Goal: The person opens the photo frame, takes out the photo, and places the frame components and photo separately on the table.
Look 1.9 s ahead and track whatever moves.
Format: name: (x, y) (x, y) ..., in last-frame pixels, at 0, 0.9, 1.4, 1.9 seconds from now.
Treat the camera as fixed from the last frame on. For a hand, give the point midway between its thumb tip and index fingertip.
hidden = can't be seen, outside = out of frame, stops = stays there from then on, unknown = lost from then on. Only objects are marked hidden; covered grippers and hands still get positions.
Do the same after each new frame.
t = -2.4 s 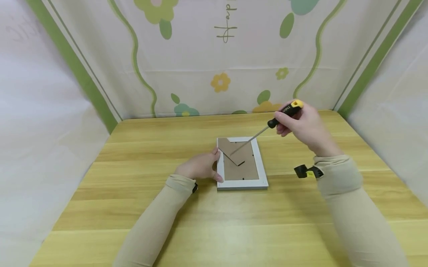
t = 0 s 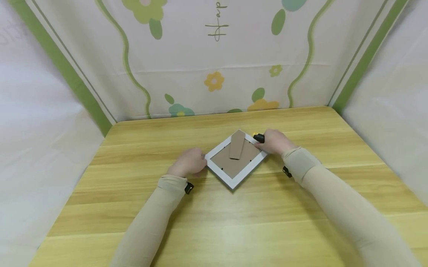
black and yellow screwdriver: (262, 139) (265, 147) (267, 150) (272, 119)
left hand: (203, 167) (208, 150) (208, 149) (210, 153)
right hand: (261, 146) (264, 154) (266, 157) (277, 113)

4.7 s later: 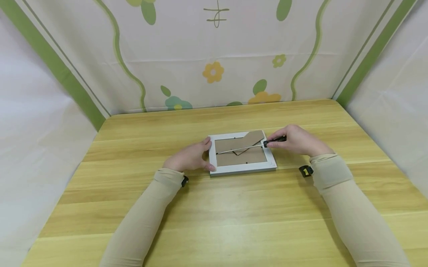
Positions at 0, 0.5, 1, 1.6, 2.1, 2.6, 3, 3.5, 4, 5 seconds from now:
black and yellow screwdriver: (260, 145) (260, 143) (260, 143) (260, 143) (259, 140) (254, 132) (248, 128) (238, 123) (254, 133) (254, 134)
right hand: (268, 145) (268, 144) (268, 144) (268, 143) (267, 139) (261, 131) (254, 128) (245, 124) (260, 133) (262, 133)

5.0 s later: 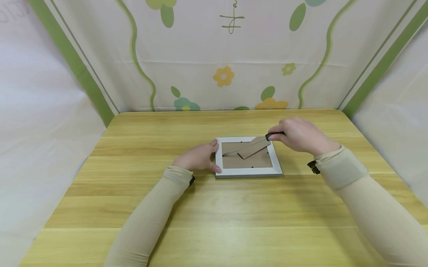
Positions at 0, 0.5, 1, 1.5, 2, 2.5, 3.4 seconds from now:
black and yellow screwdriver: (263, 139) (257, 133) (245, 128) (249, 127) (263, 137) (265, 141) (246, 127)
right hand: (271, 138) (264, 135) (254, 125) (253, 127) (270, 136) (272, 140) (257, 123)

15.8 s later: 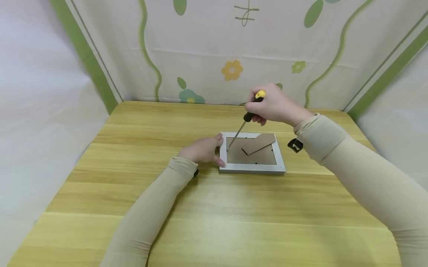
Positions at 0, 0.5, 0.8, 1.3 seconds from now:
black and yellow screwdriver: (246, 120) (238, 123) (240, 121) (277, 114)
right hand: (248, 108) (238, 112) (239, 113) (284, 104)

